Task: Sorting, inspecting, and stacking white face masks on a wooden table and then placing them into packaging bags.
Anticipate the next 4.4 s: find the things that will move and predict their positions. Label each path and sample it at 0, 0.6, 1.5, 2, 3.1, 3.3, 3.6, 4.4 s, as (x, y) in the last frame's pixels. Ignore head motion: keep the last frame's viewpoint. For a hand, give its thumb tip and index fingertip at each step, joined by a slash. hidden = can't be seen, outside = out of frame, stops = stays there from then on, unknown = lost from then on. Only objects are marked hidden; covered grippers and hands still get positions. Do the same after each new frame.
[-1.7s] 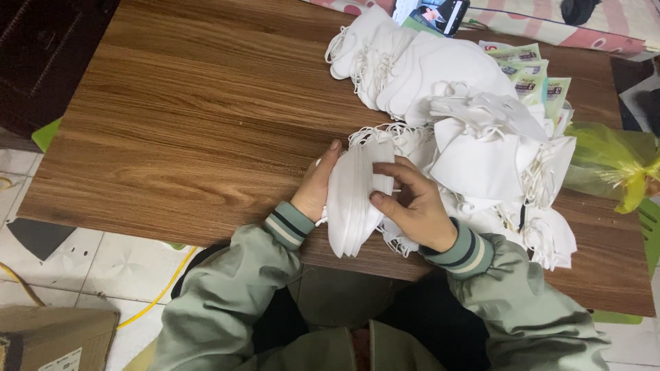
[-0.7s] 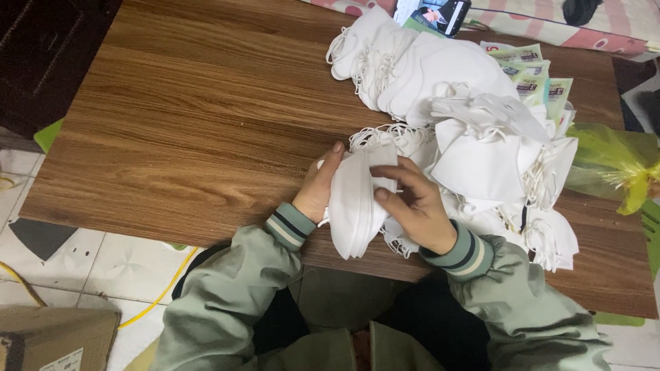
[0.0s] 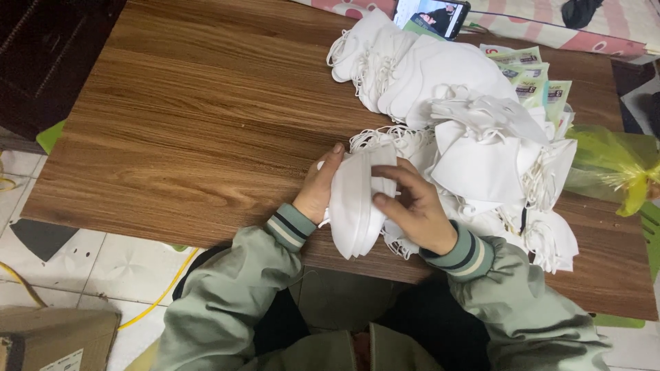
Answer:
stack of white face masks: (359, 201) (359, 200) (363, 184) (365, 149) (274, 149) (257, 151) (241, 163) (95, 151)
green packaging bag with clear window: hidden hidden hidden hidden hidden hidden (527, 76) (379, 74)
translucent and teal 9A mask bags: (533, 82) (533, 82) (533, 82) (533, 82) (535, 66) (533, 61) (522, 68) (423, 104)
left hand: (345, 146)/(354, 159) (343, 147)/(354, 159) (341, 144)/(341, 155) (357, 175)/(368, 173) (280, 160)/(265, 136) (263, 163)/(245, 135) (245, 172)/(231, 145) (110, 165)/(93, 138)
right hand: (376, 196)/(373, 169) (370, 202)/(374, 168) (388, 183)/(401, 124) (400, 162)/(443, 124) (522, 88)/(538, 80) (517, 88)/(545, 86) (547, 78)/(554, 79) (450, 21)/(451, 23)

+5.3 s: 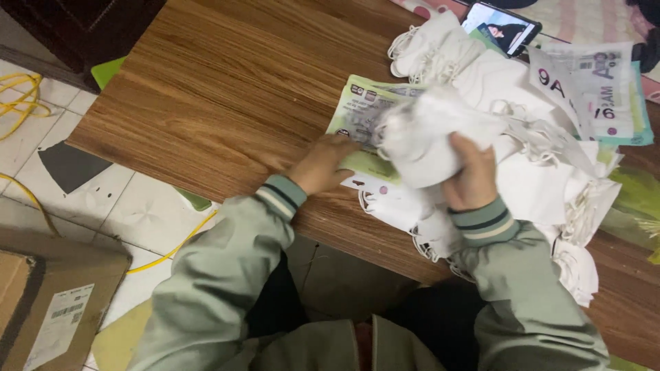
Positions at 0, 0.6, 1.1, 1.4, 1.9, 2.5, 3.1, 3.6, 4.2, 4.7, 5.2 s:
stack of white face masks: (438, 136) (450, 154) (366, 169) (309, 170) (316, 168) (302, 174) (311, 182) (283, 155) (313, 172) (215, 94) (265, 102)
green packaging bag with clear window: (369, 124) (341, 117) (267, 133) (264, 146) (250, 150) (254, 159) (255, 145) (274, 138) (328, 164) (229, 89) (272, 96)
white and green 9A mask bags: (376, 183) (376, 183) (376, 183) (376, 183) (376, 183) (376, 183) (376, 183) (376, 183) (376, 183) (339, 122) (359, 113)
left hand: (354, 174)/(361, 148) (340, 153)/(340, 149) (304, 163)/(300, 164) (302, 160)/(296, 160) (290, 163)/(286, 159) (282, 162)/(282, 156) (303, 174)/(301, 162) (330, 180)/(335, 164) (322, 136)/(255, 81) (212, 100)/(187, 78) (272, 129)/(285, 116)
right hand: (449, 127)/(458, 110) (463, 144)/(455, 119) (371, 153)/(363, 134) (318, 154)/(310, 145) (321, 154)/(325, 141) (306, 156)/(311, 143) (290, 168)/(304, 151) (328, 166)/(327, 160) (348, 153)/(348, 148) (360, 128)/(369, 124) (367, 168)/(358, 140)

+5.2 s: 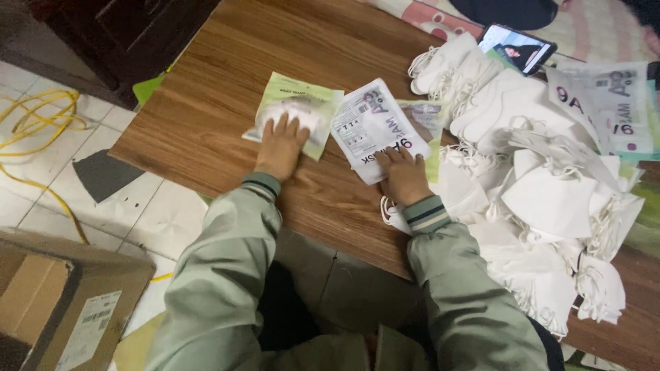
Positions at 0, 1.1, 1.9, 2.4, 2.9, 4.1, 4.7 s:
stack of white face masks: (289, 118) (311, 115) (303, 117) stops
green packaging bag with clear window: (296, 113) (312, 106) (311, 108) stops
white and green 9A mask bags: (379, 129) outside outside (648, 219) stops
white face mask: hidden (442, 205) (442, 205) (442, 205) (420, 208) (394, 177) hidden
left hand: (293, 144)/(306, 132) (344, 134)/(316, 104) (346, 137)/(339, 112) (372, 155)/(376, 145) (372, 184)/(378, 166) (379, 166)/(386, 170) (403, 191)/(411, 187)
right hand: (384, 181)/(375, 154) outside (583, 267)/(632, 231) (429, 205)/(449, 179) (421, 195)/(422, 185) (409, 209)/(414, 200) (403, 204)/(408, 201)

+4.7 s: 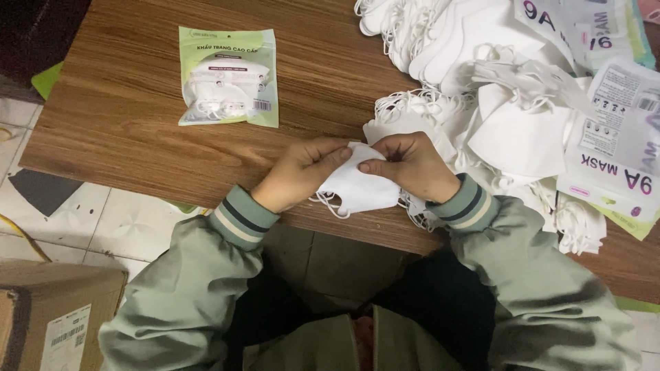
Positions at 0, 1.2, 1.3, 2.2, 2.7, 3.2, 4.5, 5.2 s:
white face mask: (361, 182) (317, 122) (247, 127) (348, 106) (344, 96) (360, 121) (332, 105) hidden
white face mask: hidden hidden hidden (409, 144) (410, 132) (396, 150) (382, 126) (363, 136)
left hand: (350, 153)/(361, 146) (302, 111)/(308, 105) (230, 139)/(229, 129) (322, 77)/(329, 73) (329, 82)/(333, 75) (358, 101)/(364, 95) (308, 92)/(318, 88) (336, 102)/(349, 102)
right hand: (357, 167)/(362, 163) (404, 146)/(399, 131) (326, 128)/(307, 133) (428, 136)/(425, 116) (430, 112)/(425, 107) (415, 121)/(410, 120) (399, 136)/(401, 130) (381, 138)/(386, 140)

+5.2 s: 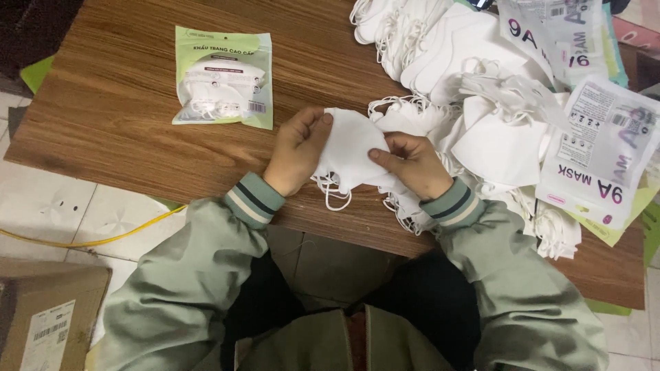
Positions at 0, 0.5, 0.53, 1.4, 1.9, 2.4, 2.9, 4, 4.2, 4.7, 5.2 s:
white face mask: (351, 149) (316, 110) (305, 107) (324, 133) hidden hidden hidden hidden hidden hidden hidden
white face mask: hidden (377, 154) (375, 154) (351, 172) (323, 133) (318, 129) (316, 130) hidden hidden hidden hidden
white face mask: hidden hidden hidden hidden (384, 144) (384, 144) (385, 148) (340, 161) (312, 130) stops
white face mask: hidden hidden hidden hidden hidden hidden hidden hidden (386, 137) (386, 136) (368, 149)
left hand: (324, 116)/(337, 116) (294, 110)/(309, 97) (286, 108)/(301, 93) (332, 152)/(328, 136) (313, 130)/(318, 123) (297, 117)/(304, 115) (297, 119)/(304, 120) (326, 144)/(333, 140) (296, 119)/(303, 114) stops
right hand: (368, 152)/(372, 154) (388, 135)/(390, 126) (388, 140)/(390, 127) (367, 165)/(362, 159) (398, 141)/(394, 128) (393, 159)/(405, 113) (396, 142)/(403, 128) (376, 146)/(372, 137) (386, 167)/(382, 143) (391, 166)/(381, 152) (389, 163)/(385, 163)

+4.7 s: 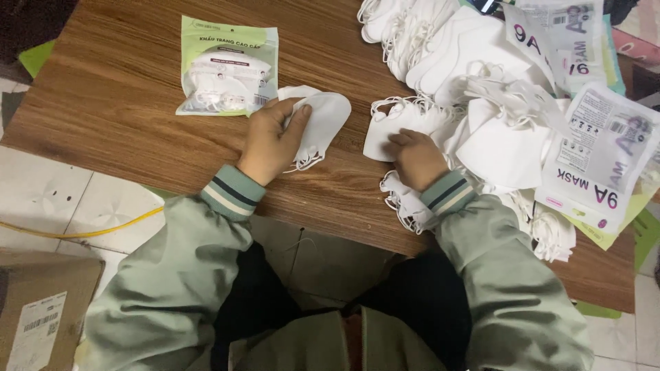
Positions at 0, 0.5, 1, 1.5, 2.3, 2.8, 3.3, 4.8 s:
white face mask: (390, 134) (373, 147) (372, 144) (378, 137) (356, 169) (323, 117) (318, 120) hidden
white face mask: hidden hidden hidden hidden hidden (372, 144) (369, 143) (324, 133)
left hand: (301, 109)/(307, 106) (303, 112)/(309, 110) (310, 115)/(316, 112) (311, 112)/(316, 109) (348, 145)/(354, 143) (303, 106)/(307, 101) (301, 105)/(307, 100) (312, 117)/(315, 108)
right hand: (394, 164)/(384, 150) (393, 161)/(389, 161) (381, 157)/(399, 112) (389, 137)/(390, 132) (366, 155)/(363, 152) (384, 158)/(398, 119) (388, 154)/(393, 121) (388, 151)/(406, 120)

